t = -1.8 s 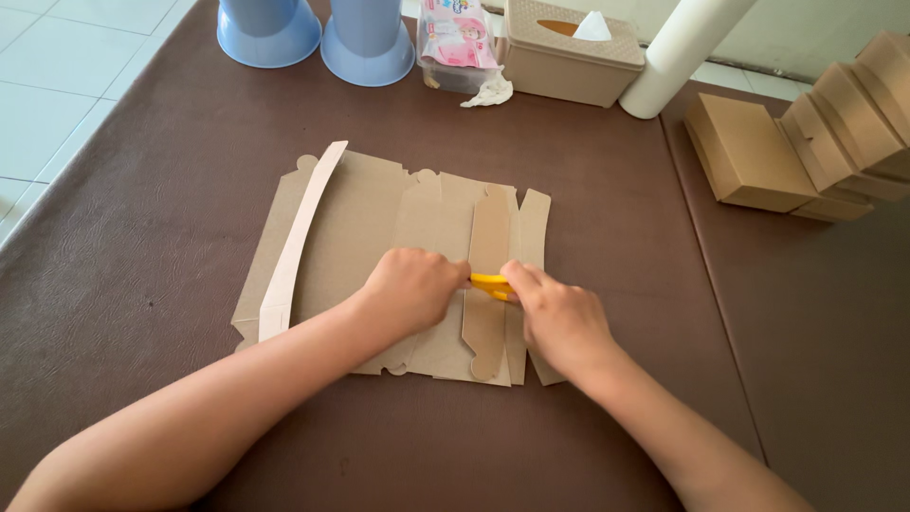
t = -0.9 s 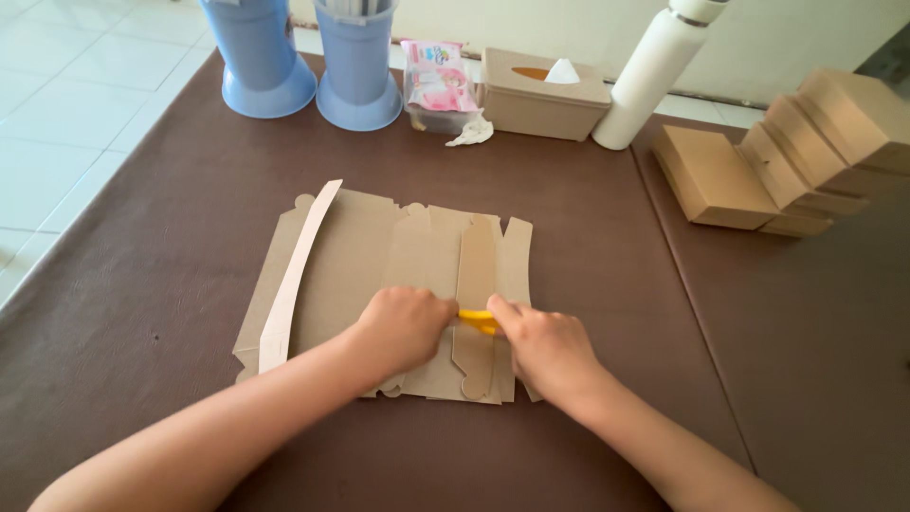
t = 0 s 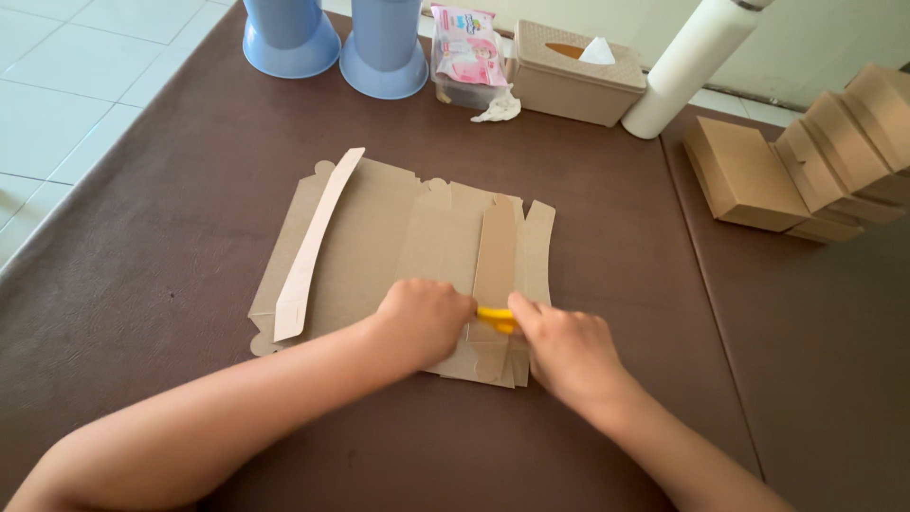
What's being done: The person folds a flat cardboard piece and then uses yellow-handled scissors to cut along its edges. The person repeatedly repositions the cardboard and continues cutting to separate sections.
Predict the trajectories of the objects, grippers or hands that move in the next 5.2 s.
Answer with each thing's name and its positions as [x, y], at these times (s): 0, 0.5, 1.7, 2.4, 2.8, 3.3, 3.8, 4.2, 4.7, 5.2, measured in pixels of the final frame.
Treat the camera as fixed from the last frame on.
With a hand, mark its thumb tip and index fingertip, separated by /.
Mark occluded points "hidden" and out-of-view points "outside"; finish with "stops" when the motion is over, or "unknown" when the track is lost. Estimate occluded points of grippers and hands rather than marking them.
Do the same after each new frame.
yellow-handled scissors: [486, 314] [484, 322] [488, 294] [487, 315] [484, 317] [490, 282] [504, 252] [517, 227] [420, 186] [414, 179]
flat brown cardboard box blank with white flap: [407, 270] [405, 267] [406, 268] [408, 266] [405, 266] [408, 262] [414, 268] [440, 273] [480, 287] [457, 288]
left hand: [441, 328]/[454, 320] [438, 333]/[451, 322] [447, 303]/[455, 298] [446, 328]/[455, 318] [443, 331]/[451, 324] [448, 290]/[457, 283] [491, 310]/[473, 293] [502, 279]/[474, 263] [404, 241]/[390, 216] [394, 229]/[383, 208]
right hand: [527, 329]/[522, 312] [537, 336]/[521, 314] [543, 311]/[526, 291] [541, 328]/[526, 311] [540, 332]/[524, 312] [530, 292]/[526, 274] [551, 275]/[542, 280] [539, 273]/[526, 275] [570, 286]/[595, 282] [473, 286]/[482, 244]

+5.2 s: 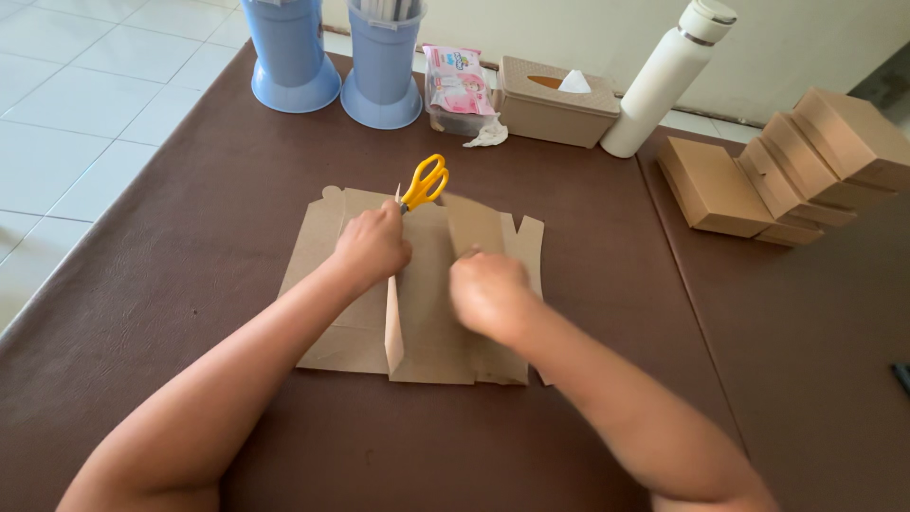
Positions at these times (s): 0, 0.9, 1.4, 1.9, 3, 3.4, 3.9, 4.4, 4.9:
yellow-handled scissors: [414, 196] [479, 197] [498, 219] [498, 225] [487, 221] stops
left hand: [398, 242]/[387, 223] [462, 203]/[444, 202] [483, 227]/[470, 221] [482, 233]/[475, 215] [458, 224]/[467, 220] [455, 224]/[464, 218] [452, 229]/[457, 221] stops
right hand: [473, 287]/[478, 250] [461, 313]/[478, 267] [487, 279]/[488, 257] [516, 235]/[512, 222] [529, 232]/[517, 215] stops

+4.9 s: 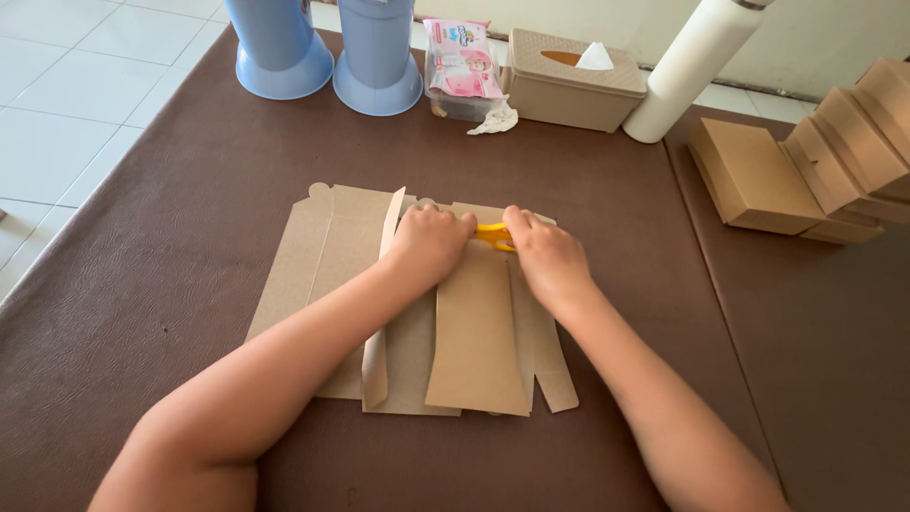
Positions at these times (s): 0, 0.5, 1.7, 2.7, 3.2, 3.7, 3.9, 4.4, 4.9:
yellow-handled scissors: [485, 232] [486, 237] [486, 249] [488, 233] [486, 239] [486, 240] [486, 236] [487, 249] [488, 257]
left hand: [451, 240]/[453, 230] [453, 242]/[456, 235] [456, 255]/[458, 252] [452, 242]/[455, 235] [452, 245]/[454, 239] [450, 248]/[455, 242] [452, 245]/[456, 239] [451, 256]/[455, 252] [450, 266]/[457, 261]
right hand: [530, 245]/[518, 229] [530, 245]/[519, 231] [531, 257]/[519, 249] [528, 241]/[517, 227] [532, 246]/[519, 229] [536, 247]/[520, 231] [534, 244]/[521, 230] [534, 255]/[521, 243] [535, 263]/[522, 253]

